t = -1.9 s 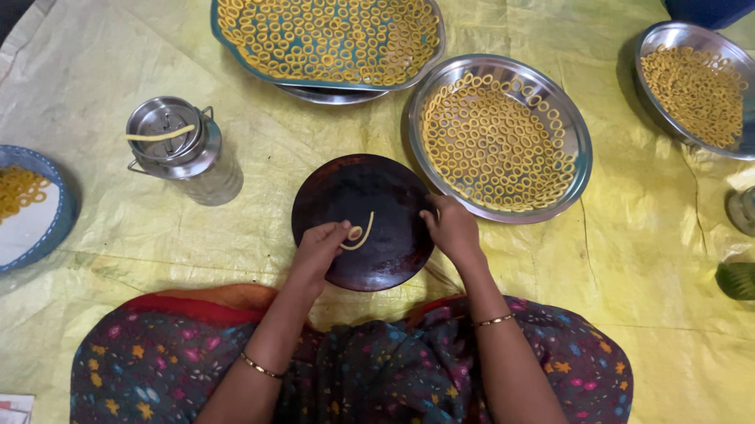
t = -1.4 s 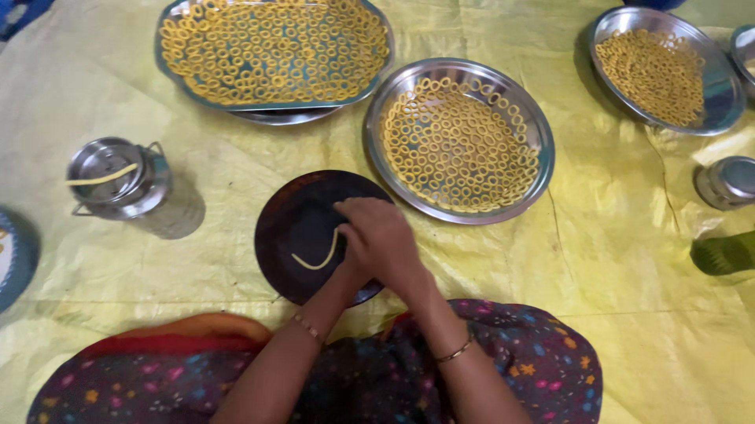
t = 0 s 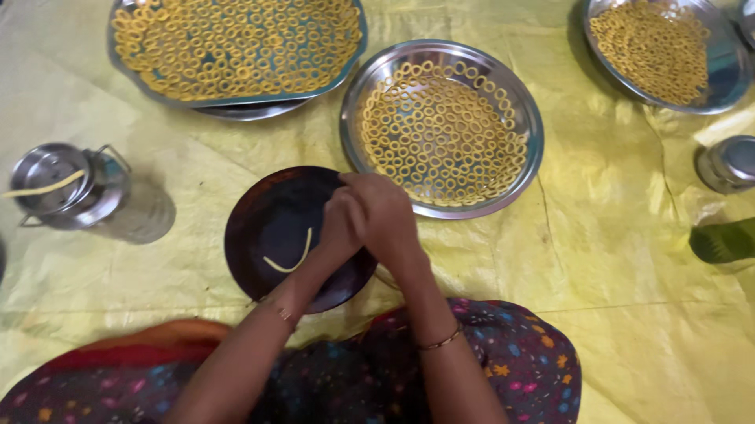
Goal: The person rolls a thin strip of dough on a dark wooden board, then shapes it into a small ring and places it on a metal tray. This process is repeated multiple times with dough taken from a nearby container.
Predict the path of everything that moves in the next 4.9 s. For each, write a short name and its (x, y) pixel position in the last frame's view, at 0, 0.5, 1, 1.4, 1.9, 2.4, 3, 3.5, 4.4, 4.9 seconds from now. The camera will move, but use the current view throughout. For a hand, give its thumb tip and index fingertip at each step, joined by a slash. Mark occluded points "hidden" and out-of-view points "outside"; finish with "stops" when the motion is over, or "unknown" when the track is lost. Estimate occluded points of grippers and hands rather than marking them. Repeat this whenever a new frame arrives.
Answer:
thin yellow dough strip: (295, 267) (295, 267) (280, 269) (283, 267) (287, 262) (283, 260) (279, 250) (275, 244) (272, 256) (277, 254)
left hand: (371, 212)/(372, 206) (252, 285)/(248, 273) (254, 298)/(251, 283) (247, 278)/(243, 262) (247, 265)/(248, 257) (249, 268)/(247, 264) (246, 268)/(244, 264) (243, 251)/(219, 226) (349, 240)/(333, 200) (350, 237)/(337, 199)
right hand: (347, 199)/(345, 180) (315, 249)/(292, 232) (304, 244)/(292, 234) (312, 245)/(300, 231) (307, 239)/(298, 230) (305, 238)/(295, 228) (308, 238)/(308, 231) (334, 218)/(334, 205) (344, 198)/(344, 191) (331, 213)/(330, 204)

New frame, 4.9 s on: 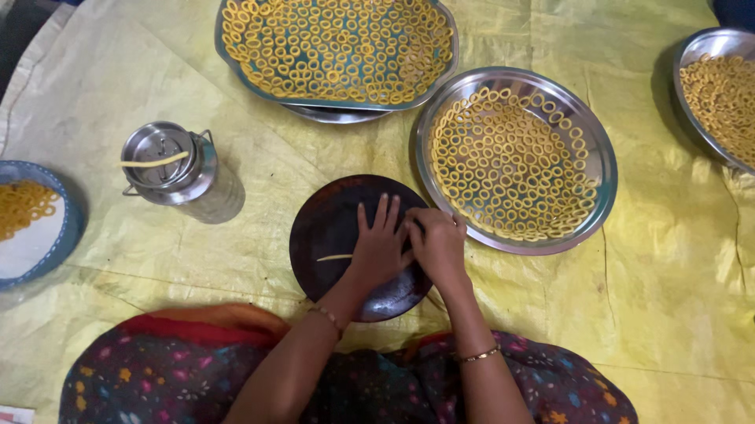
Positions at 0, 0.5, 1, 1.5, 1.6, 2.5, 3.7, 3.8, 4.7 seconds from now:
thin yellow dough strip: (343, 257) (350, 275) (363, 248) (368, 280) (370, 273) (351, 245) (352, 250) (353, 242) (352, 253)
left hand: (418, 251)/(410, 211) (425, 295)/(419, 249) (382, 216)/(366, 177) (374, 299)/(371, 251) (377, 285)/(372, 238) (342, 288)/(308, 251) (373, 305)/(344, 258) (371, 282)/(340, 241) (370, 294)/(340, 248)
right hand: (410, 226)/(409, 217) (411, 223)/(412, 214) (415, 221)/(417, 212) (411, 221)/(410, 214) (412, 221)/(410, 214) (407, 222)/(408, 213) (406, 218)/(415, 195) (407, 218)/(415, 195) (408, 221)/(414, 206)

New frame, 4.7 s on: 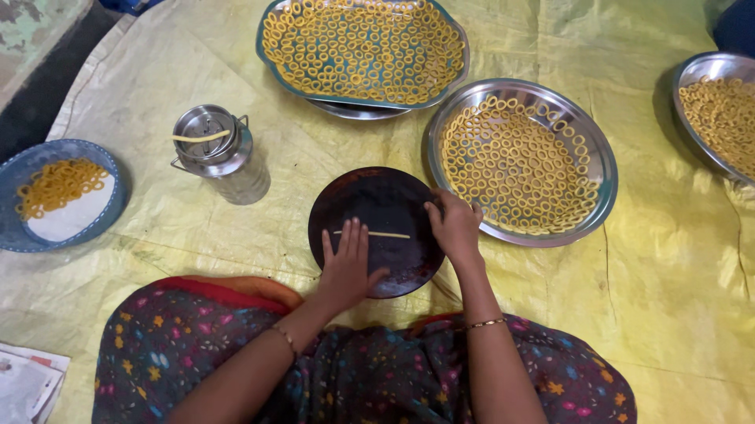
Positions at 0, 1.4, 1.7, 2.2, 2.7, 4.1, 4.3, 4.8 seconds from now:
thin yellow dough strip: (373, 233) (371, 243) (374, 231) (372, 245) (372, 249) (358, 233) (371, 249) (373, 251)
left hand: (387, 271)/(362, 226) (378, 285)/(359, 240) (380, 260)/(361, 217) (372, 277)/(347, 233) (374, 292)/(354, 247) (424, 261)/(406, 219) (422, 300)/(410, 253) (359, 260)/(353, 236)
right hand: (427, 204)/(433, 191) (426, 205)/(431, 193) (426, 204)/(432, 193) (427, 205)/(431, 194) (426, 205)/(431, 195) (429, 208)/(437, 195) (428, 216)/(433, 206) (407, 257)/(405, 244)

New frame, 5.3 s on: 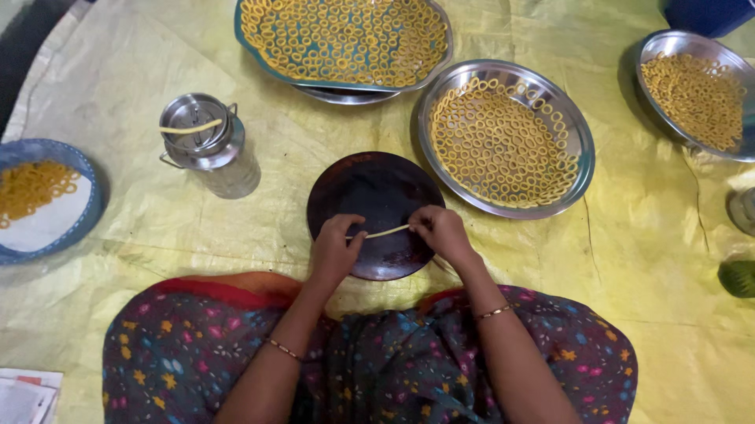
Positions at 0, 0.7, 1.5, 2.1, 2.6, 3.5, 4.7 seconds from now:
thin yellow dough strip: (381, 233) (392, 210) (387, 204) (386, 208) hidden hidden hidden
small yellow dough ring: hidden hidden hidden hidden (384, 207) (387, 211) (383, 225)
left hand: (364, 235)/(360, 221) (383, 222)/(386, 222) (374, 209)/(380, 213) (380, 212)/(383, 214) (379, 211)/(384, 209) (383, 216)/(386, 216) (380, 224)/(382, 227)
right hand: (415, 228)/(413, 222) (412, 208)/(409, 202) (405, 211)/(402, 199) (400, 209)/(395, 198) (393, 212)/(390, 201) (389, 213)/(388, 202) (389, 225)/(386, 220)

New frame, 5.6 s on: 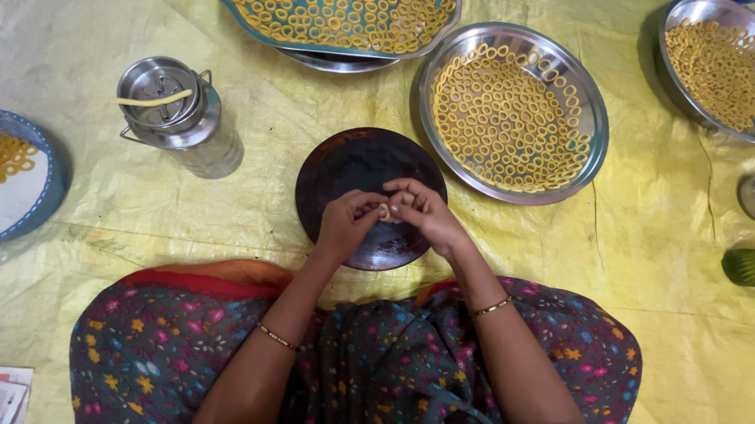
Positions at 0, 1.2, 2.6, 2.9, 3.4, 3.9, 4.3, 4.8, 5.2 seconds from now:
small yellow dough ring: (385, 213) (375, 211) (361, 222) (362, 225) (358, 225) (367, 215) (385, 200) (412, 199) (461, 186)
left hand: (381, 211)/(384, 200) (371, 211)/(373, 212) (353, 230)/(357, 224) (353, 229)/(357, 224) (349, 220)/(355, 222) (357, 214)/(365, 214) (380, 203)/(384, 206) (408, 186)/(413, 198) (462, 194)/(458, 190)
right hand: (392, 207)/(385, 189) (402, 190)/(397, 180) (363, 325)/(372, 318) (358, 330)/(362, 319) (354, 337)/(367, 326) (412, 263)/(426, 244) (468, 204)/(477, 194) (482, 179)/(490, 170) (584, 154)/(584, 152)

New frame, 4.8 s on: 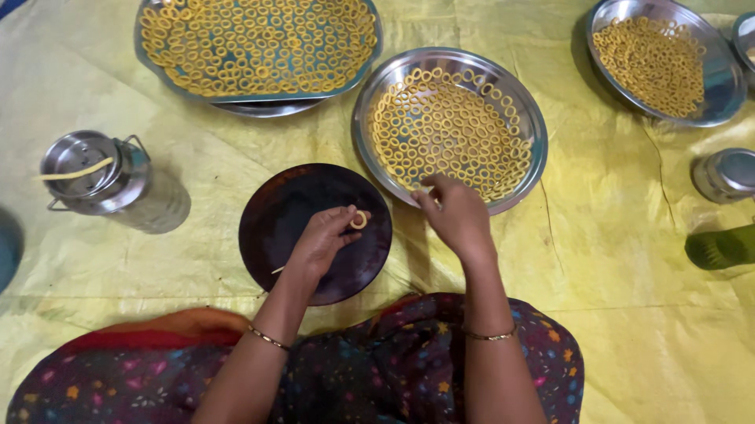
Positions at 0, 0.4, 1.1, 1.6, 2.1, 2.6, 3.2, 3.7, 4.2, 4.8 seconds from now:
thin yellow dough strip: (277, 270) (277, 270) (277, 270) (277, 270) (277, 270) (314, 241) (316, 230) stops
small yellow dough ring: (359, 219) (412, 199) hidden hidden hidden hidden hidden hidden hidden hidden
left hand: (352, 206)/(359, 217) (413, 206)/(410, 203) (418, 187)/(422, 185) (414, 184)/(416, 180) (277, 246)/(273, 240) (306, 252)/(297, 239) (283, 223)/(288, 218) (278, 222)/(285, 218) (288, 226)/(287, 222) (286, 223)/(294, 223)
right hand: (414, 194)/(426, 182) (510, 157)/(513, 154) (493, 156)/(496, 154) (481, 162)/(486, 158) (363, 211)/(369, 199) (354, 231)/(361, 220) (311, 254)/(301, 243) (326, 231)/(322, 220) (323, 226)/(323, 210) (314, 235)/(311, 225)

